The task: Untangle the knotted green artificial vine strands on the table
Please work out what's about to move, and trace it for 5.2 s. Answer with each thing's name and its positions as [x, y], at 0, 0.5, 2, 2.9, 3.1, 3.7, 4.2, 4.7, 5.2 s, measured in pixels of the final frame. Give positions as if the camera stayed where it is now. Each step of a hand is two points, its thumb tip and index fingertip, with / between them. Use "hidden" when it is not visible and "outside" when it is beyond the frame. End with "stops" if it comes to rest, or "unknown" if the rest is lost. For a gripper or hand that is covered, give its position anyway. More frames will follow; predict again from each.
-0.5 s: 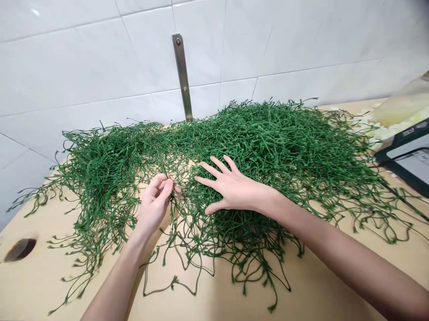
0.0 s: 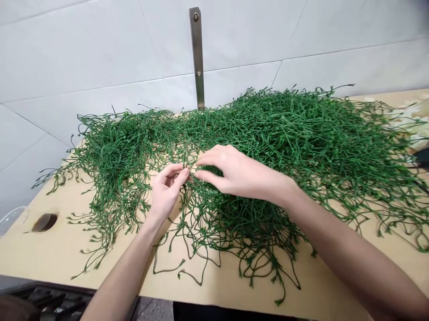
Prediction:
left hand: [189, 171]/[187, 169] [193, 175]/[189, 168] [201, 177]/[196, 174] [197, 174]/[187, 171] [189, 169]/[180, 163] [191, 171]/[185, 161] [196, 175]/[182, 170] [199, 180]/[189, 165] [195, 178]/[187, 174]
right hand: [196, 173]/[198, 175] [195, 178]/[199, 184] [199, 182]/[204, 185] [209, 176]/[207, 186] [212, 168]/[204, 174] [201, 174]/[199, 179] [200, 179]/[194, 178] [200, 174]/[200, 179] [198, 176]/[192, 174]

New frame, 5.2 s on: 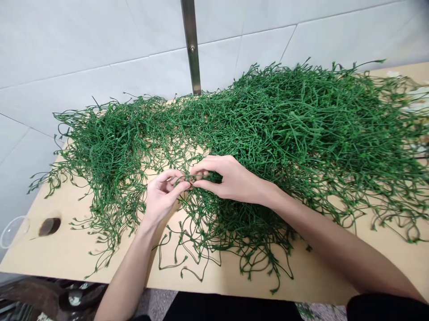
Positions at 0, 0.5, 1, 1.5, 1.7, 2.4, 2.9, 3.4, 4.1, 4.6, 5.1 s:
tangled green artificial vine strands: [190, 179] [196, 180] [199, 180] [198, 182] [195, 189] [191, 184] [195, 183] [192, 183] [176, 195] [134, 200] [101, 181]
left hand: [193, 185]/[185, 179] [198, 187]/[190, 177] [203, 192]/[192, 186] [200, 196]/[195, 192] [198, 197]/[191, 195] [190, 185]/[185, 181] [196, 188]/[192, 185] [193, 183]/[189, 189] [177, 177]/[175, 173] [146, 201]/[144, 193] [107, 151]/[109, 149]
right hand: [195, 183]/[190, 181] [200, 184]/[203, 190] [199, 186]/[218, 188] [200, 192]/[209, 194] [199, 192]/[206, 197] [194, 187]/[197, 192] [196, 188]/[202, 192] [196, 186]/[201, 196] [172, 206]/[172, 190] unknown

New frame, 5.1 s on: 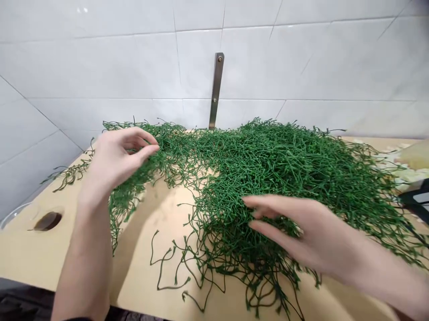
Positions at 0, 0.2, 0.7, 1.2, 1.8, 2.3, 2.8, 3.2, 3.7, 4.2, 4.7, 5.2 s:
tangled green artificial vine strands: [144, 171] [174, 172] [171, 193] [187, 179] [210, 163] [215, 153] [213, 162] [215, 167] [208, 170] [212, 162] [211, 168] [216, 170]
left hand: [158, 149]/[156, 149] [183, 154]/[183, 155] [169, 195]/[177, 182] [156, 171]/[165, 169] [180, 173]/[188, 158] [150, 153]/[160, 138] [176, 172]/[177, 147] [203, 164]/[202, 164] [202, 162]/[198, 162] [198, 154]/[195, 162] [200, 161]/[196, 165] [203, 165]/[203, 165]
right hand: [241, 218]/[228, 189] [183, 187]/[180, 150] [176, 212]/[181, 208] [212, 175]/[208, 178] [232, 162]/[227, 155] [249, 146]/[252, 138] [236, 149]/[233, 142] [231, 150]/[234, 137] [216, 166]/[211, 167] [237, 143]/[237, 142] [219, 167]/[217, 166] [227, 151]/[227, 147]

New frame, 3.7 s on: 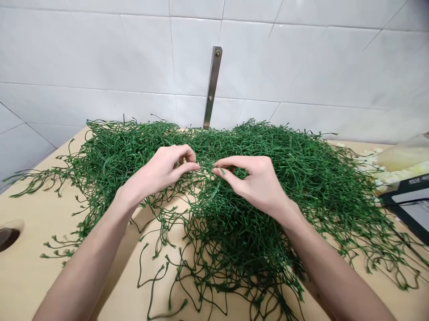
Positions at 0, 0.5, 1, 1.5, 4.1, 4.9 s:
tangled green artificial vine strands: [208, 175] [213, 166] [210, 172] [219, 175] [211, 209] [209, 207]
left hand: [201, 166]/[195, 165] [197, 157]/[192, 165] [198, 164]/[193, 168] [203, 169]/[202, 169] [206, 199]/[201, 200] [203, 200]/[205, 207]
right hand: [217, 170]/[211, 171] [242, 144]/[241, 143] [220, 171]/[218, 169] [233, 153]/[232, 149] unknown

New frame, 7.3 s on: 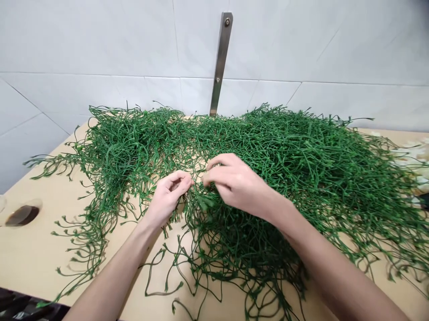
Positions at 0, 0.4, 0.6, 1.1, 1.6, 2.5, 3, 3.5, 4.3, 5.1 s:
left hand: [197, 179]/[193, 186] [199, 184]/[196, 188] [200, 186]/[195, 187] [201, 192]/[202, 197] [192, 181]/[190, 184] [198, 186]/[196, 193] [194, 183]/[193, 183] [199, 188]/[196, 187] [196, 182]/[191, 183] [194, 181]/[192, 195]
right hand: [218, 176]/[207, 188] [198, 192]/[194, 191] [201, 192]/[204, 194] [206, 195]/[220, 200] [214, 173]/[208, 183] [213, 181]/[210, 194] [200, 188]/[195, 191] [203, 197]/[209, 200] [213, 183]/[203, 187] [200, 190]/[203, 196]

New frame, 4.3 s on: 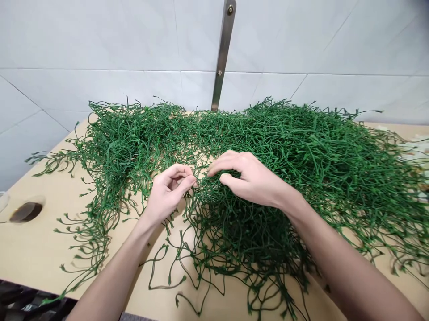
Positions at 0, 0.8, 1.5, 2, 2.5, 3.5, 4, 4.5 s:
tangled green artificial vine strands: [202, 184] [199, 186] [197, 186] [185, 182] [197, 178] [198, 184] [196, 187] [196, 181]
left hand: [199, 178]/[193, 179] [197, 178]/[194, 191] [194, 173]/[191, 189] [177, 162]/[182, 172] [191, 173]/[192, 169] [195, 179]/[194, 179] [198, 176]/[190, 176] [199, 176]/[191, 174]
right hand: [216, 179]/[206, 184] [203, 187]/[205, 193] [212, 179]/[206, 193] [194, 190]/[190, 190] [207, 175]/[201, 181] [203, 185]/[214, 192] [214, 184]/[210, 196] [193, 182]/[204, 191]

